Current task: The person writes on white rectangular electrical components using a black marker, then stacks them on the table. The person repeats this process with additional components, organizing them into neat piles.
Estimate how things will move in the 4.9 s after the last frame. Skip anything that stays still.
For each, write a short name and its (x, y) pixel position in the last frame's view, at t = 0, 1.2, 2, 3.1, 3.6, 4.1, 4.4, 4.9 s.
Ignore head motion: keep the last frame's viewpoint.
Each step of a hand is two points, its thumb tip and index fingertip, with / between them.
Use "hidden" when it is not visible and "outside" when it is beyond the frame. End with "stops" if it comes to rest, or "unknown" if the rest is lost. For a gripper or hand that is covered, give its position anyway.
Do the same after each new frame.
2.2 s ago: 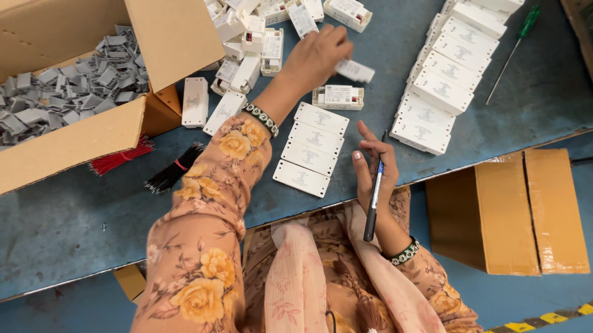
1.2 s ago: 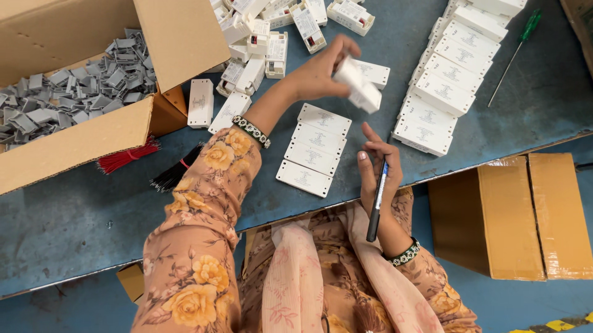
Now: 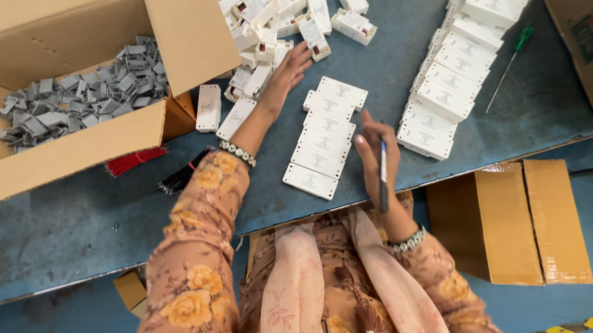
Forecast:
black marker pen: (384, 171) (362, 201) (357, 215) (356, 212) (355, 211) (358, 210) (358, 209) (363, 198)
white rectangular component: (310, 181) (297, 186) (296, 187) (297, 189) (297, 188) (298, 188) (298, 188) (301, 191)
white rectangular component: (318, 160) (307, 167) (307, 170) stops
left hand: (295, 55)/(307, 45) (287, 195)/(302, 152) (301, 203)/(297, 178) stops
right hand: (357, 139)/(364, 129) (321, 195)/(324, 191) (313, 202)/(320, 201) (313, 202)/(320, 200) (313, 201)/(319, 199) (314, 200)/(320, 198) (316, 198)/(323, 197) (321, 187)/(331, 189)

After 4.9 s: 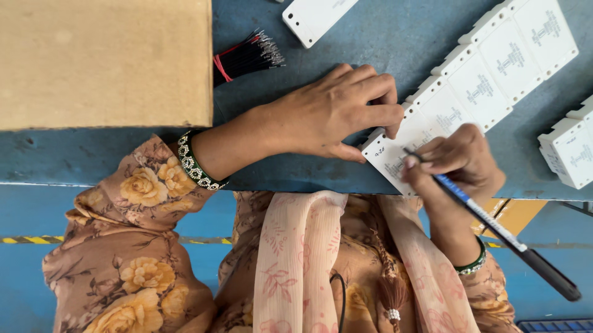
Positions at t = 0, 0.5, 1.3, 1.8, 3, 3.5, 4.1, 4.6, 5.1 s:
black marker pen: (491, 224) (486, 215) (490, 214) (485, 212) (505, 192) stops
white rectangular component: (419, 137) (417, 144) (417, 144) (416, 145) (413, 149) (412, 149) stops
left hand: (359, 163)/(386, 132) (354, 166)/(386, 131) (352, 166)/(384, 132) (351, 167)/(384, 131) (351, 173)/(418, 102) (353, 172)/(416, 104) (352, 173)/(414, 106) stops
right hand: (410, 155)/(429, 170) (409, 150)/(424, 161) (411, 144)/(426, 160) (410, 143)/(423, 155) (421, 121)/(439, 133) (423, 128)/(438, 134) stops

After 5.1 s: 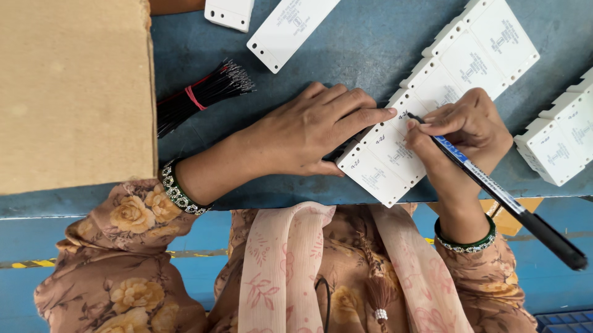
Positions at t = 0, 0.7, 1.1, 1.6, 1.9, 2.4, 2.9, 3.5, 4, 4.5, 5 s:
black marker pen: (496, 191) (495, 159) (494, 168) (490, 163) (491, 161) (491, 163) (493, 164) (532, 129) (513, 138) (508, 133) (510, 134)
white rectangular component: (371, 176) (360, 184) (363, 181) (365, 179) (366, 180) (365, 182) (365, 181) (367, 177) (359, 175) stops
white rectangular component: (397, 154) (381, 161) (384, 158) (385, 156) (385, 157) (385, 158) (385, 158) (390, 157) (382, 155) stops
white rectangular component: (421, 128) (402, 137) (403, 137) (403, 136) (403, 137) (402, 137) (403, 137) (408, 135) (401, 137) stops
white rectangular component: (444, 97) (422, 108) (423, 98) (424, 96) (425, 97) (424, 97) (424, 97) (440, 95) (429, 92) stops
white rectangular component: (473, 68) (473, 68) (473, 68) (473, 68) (473, 68) (473, 68) (473, 68) (464, 64) (449, 60) stops
white rectangular component: (504, 36) (504, 36) (504, 36) (504, 36) (504, 36) (504, 36) (504, 36) (513, 6) outside stops
left hand: (343, 177)/(393, 111) (372, 184)/(390, 96) (369, 181)/(391, 96) (367, 179)/(391, 96) (368, 181)/(391, 98) (368, 181)/(390, 99) (367, 181)/(390, 98) (394, 158)/(407, 68) (392, 148)/(412, 57) stops
right hand: (410, 124)/(427, 132) (409, 101)/(426, 114) (411, 109)/(429, 119) (410, 110)/(429, 115) (412, 110)/(432, 119) (412, 108)/(431, 117) (414, 106)/(435, 114) (456, 84)/(479, 96) (426, 84)/(447, 90) (425, 83)/(444, 94) (427, 86)/(449, 92)

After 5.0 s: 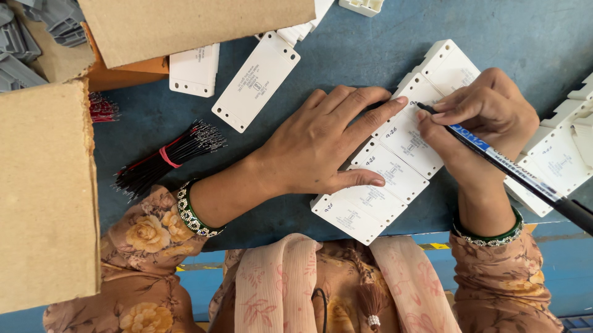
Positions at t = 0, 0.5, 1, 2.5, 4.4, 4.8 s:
black marker pen: (510, 169) (510, 168) (512, 168) (530, 128) (525, 123) (534, 124)
left hand: (382, 189)/(400, 98) (382, 189)/(401, 98) (380, 190)/(400, 100) (406, 161)/(422, 62) unknown
right hand: (421, 112)/(444, 121) (421, 108)/(444, 118) (425, 107)/(448, 117) (439, 74)/(459, 86) (444, 71)/(460, 80) (456, 70)/(474, 80)

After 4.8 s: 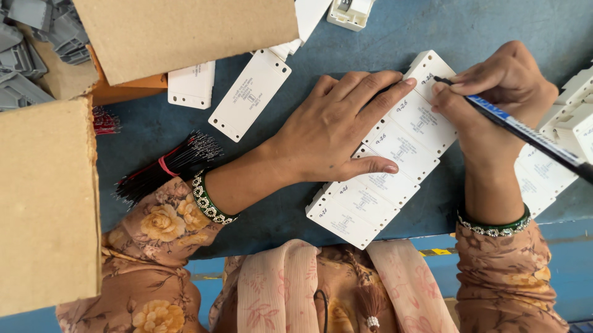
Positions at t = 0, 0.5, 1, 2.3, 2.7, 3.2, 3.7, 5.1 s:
black marker pen: (521, 132) outside (565, 235) (566, 251) (550, 225) (532, 164) (508, 157) (479, 162)
white rectangular component: (342, 224) (362, 221) (420, 128) outside stops
white rectangular component: (364, 203) (364, 178) (412, 81) outside outside hidden hidden hidden
white rectangular component: (383, 181) (399, 169) (467, 69) outside hidden hidden hidden hidden
white rectangular component: (403, 152) (411, 136) (490, 33) outside hidden hidden hidden hidden
white rectangular component: (423, 121) (437, 109) outside outside hidden hidden hidden hidden
white rectangular component: (440, 83) (471, 81) outside outside hidden hidden hidden hidden
white rectangular component: (351, 11) (351, 11) (351, 11) (351, 11) (351, 11) (532, 84) (460, 96) (463, 80)
white rectangular component: hidden hidden hidden hidden outside (394, 69) (350, 95) (360, 144)
white rectangular component: hidden hidden hidden outside (496, 13) (446, 58) (409, 98) hidden
left hand: (394, 175)/(405, 81) (339, 239)/(386, 128) (394, 134)/(469, 11) outside (446, 52)/(511, 4) (317, 102)/(341, 28) (345, 116)/(402, 57) (389, 103)/(450, 32)
right hand: (445, 82)/(462, 91) outside outside/(568, 171) outside/(585, 180) (585, 205)/(561, 163) (517, 118)/(553, 116) (483, 110)/(500, 93) (471, 116)/(495, 114)

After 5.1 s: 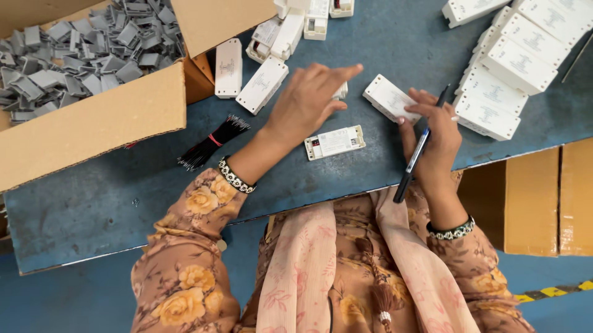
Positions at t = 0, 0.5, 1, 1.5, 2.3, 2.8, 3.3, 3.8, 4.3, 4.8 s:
black marker pen: (421, 144) (415, 137) (407, 162) (389, 185) (393, 186) (395, 186) (396, 187) (401, 192) (401, 121) (410, 125)
white rectangular component: (392, 100) (381, 98) (364, 125) (347, 140) (342, 134) (337, 135) (334, 137) (340, 145) (345, 155) (361, 157)
white rectangular component: (335, 142) (339, 147) (347, 172) (343, 165) (343, 163) (340, 163) (342, 164) (345, 171) stops
white rectangular component: (339, 91) (339, 91) (339, 91) (334, 91) (362, 125) (362, 125) (362, 125) (362, 125) (362, 125) (348, 127)
white rectangular component: (262, 85) (262, 85) (262, 85) (262, 85) (262, 85) (263, 75) (294, 101) (357, 103) (355, 109) (367, 109)
white rectangular component: (228, 68) (228, 68) (228, 68) (228, 68) (228, 68) (223, 53) (283, 83) (367, 83) (362, 87) (372, 88)
left hand: (347, 116)/(357, 69) (330, 158)/(332, 132) (337, 183)/(346, 167) (332, 99)/(337, 71) (330, 102)/(331, 73) (270, 89)/(237, 35) (293, 118)/(283, 64) (364, 90)/(375, 46) (326, 195)/(341, 172) (326, 188)/(335, 162)
right hand: (403, 117)/(411, 109) (394, 120)/(405, 106) (377, 145)/(385, 126) (348, 189)/(372, 149) (356, 174)/(379, 147) (356, 174)/(381, 146) (358, 176)/(381, 149) (359, 182)/(387, 152) (371, 111)/(387, 77) (388, 110)/(400, 82)

